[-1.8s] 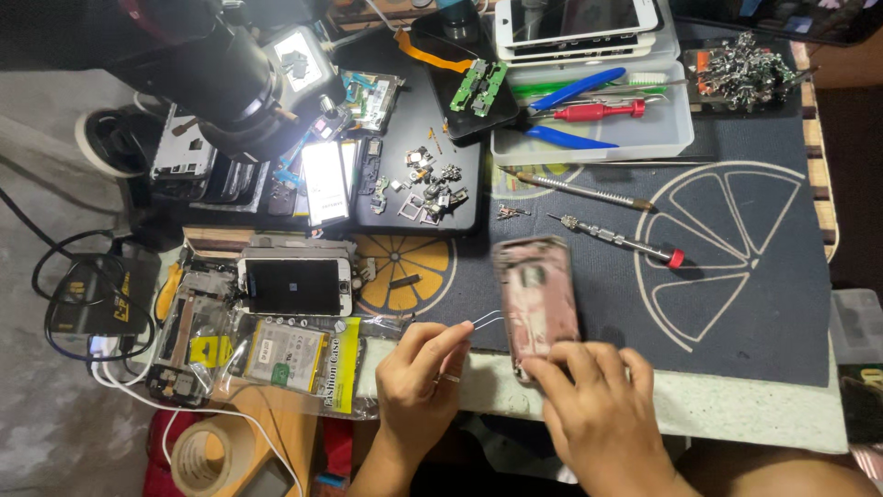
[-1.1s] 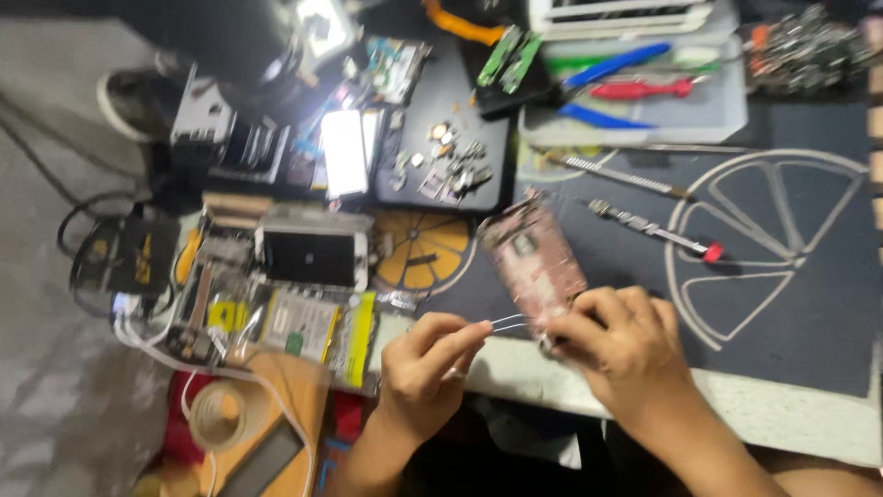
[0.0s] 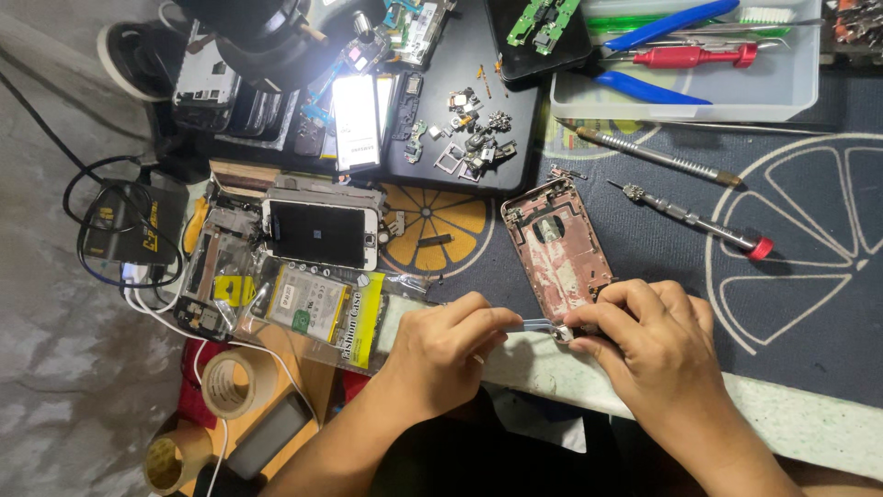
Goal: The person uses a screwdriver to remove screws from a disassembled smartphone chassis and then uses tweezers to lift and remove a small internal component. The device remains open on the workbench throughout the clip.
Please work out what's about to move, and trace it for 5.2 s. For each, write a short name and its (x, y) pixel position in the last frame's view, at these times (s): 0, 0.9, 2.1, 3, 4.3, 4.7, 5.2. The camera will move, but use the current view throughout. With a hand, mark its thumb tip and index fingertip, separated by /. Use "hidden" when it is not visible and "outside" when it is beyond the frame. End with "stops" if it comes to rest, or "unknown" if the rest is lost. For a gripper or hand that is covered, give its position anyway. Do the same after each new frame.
rose-gold smartphone chassis: (560, 257) (562, 257) (579, 261) (574, 268) (574, 272) (570, 270) (578, 269)
light-blue curved tweezers: (513, 327) (514, 332) (487, 299) (539, 291) (538, 288) (527, 289) (497, 342)
left hand: (494, 333)/(515, 320) (500, 337)/(518, 324) (478, 317)/(488, 293) (529, 302)/(539, 275) (529, 301)/(537, 274) (524, 305)/(525, 277) (483, 365)/(499, 339)
right hand: (574, 347)/(573, 319) (570, 349)/(574, 319) (568, 347)/(572, 322) (555, 354)/(558, 332) (553, 359)/(564, 330) (565, 355)/(571, 325) (573, 352)/(576, 324)

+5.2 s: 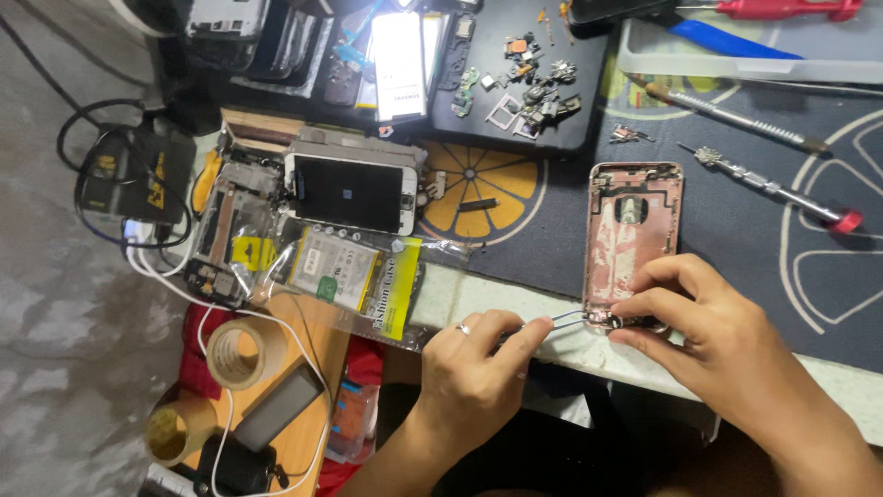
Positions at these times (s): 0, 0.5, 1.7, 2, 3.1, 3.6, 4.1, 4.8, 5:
light-blue curved tweezers: (542, 326) (560, 327) (551, 311) (552, 312) (617, 327) (463, 272) (453, 230) (527, 323) (524, 314)
left hand: (524, 350)/(546, 323) (531, 342)/(558, 319) (535, 318)/(555, 310) (536, 320)/(554, 308) (602, 341)/(592, 324) (477, 281)/(471, 275) (446, 241)/(441, 216) (504, 340)/(524, 316) (507, 333)/(528, 306)
right hand: (620, 338)/(626, 308) (618, 337)/(626, 307) (619, 337)/(625, 308) (623, 336)/(626, 310) (622, 337)/(628, 308) (611, 331)/(617, 303) (598, 320)/(603, 291) (620, 331)/(611, 300) (620, 333)/(600, 294)

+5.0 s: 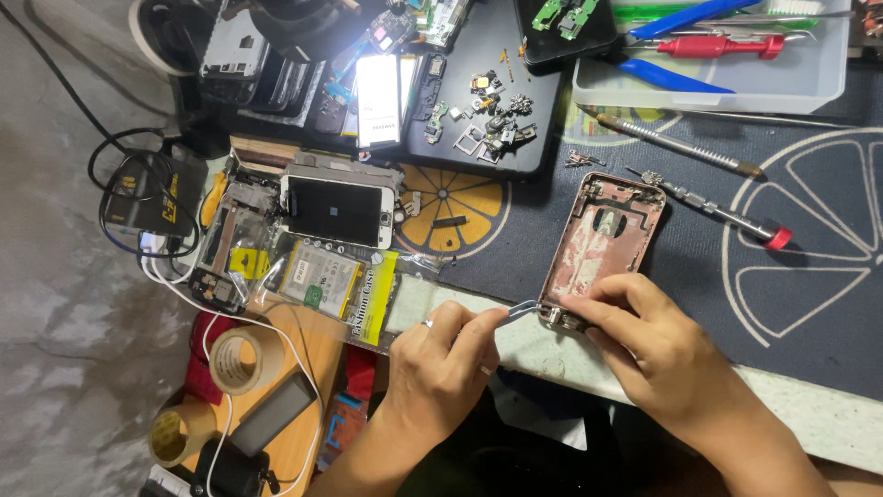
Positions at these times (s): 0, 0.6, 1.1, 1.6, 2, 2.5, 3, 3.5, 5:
light-blue curved tweezers: (499, 319) (516, 307) (527, 300) (525, 298) (522, 298) (528, 297) (520, 298) (511, 287) (526, 324)
left hand: (485, 337)/(501, 310) (493, 325)/(522, 300) (510, 307)/(522, 295) (514, 293)/(519, 291) (519, 295)/(512, 292) (503, 297)/(514, 303) (510, 290)/(512, 293) (498, 300)/(524, 279) (491, 333)/(528, 317)
right hand: (591, 339)/(570, 302) (598, 343)/(590, 326) (600, 345)/(591, 328) (600, 343)/(591, 328) (603, 343)/(592, 331) (597, 344)/(590, 328) (600, 346)/(589, 331) (600, 343)/(586, 328) (593, 345)/(599, 329)

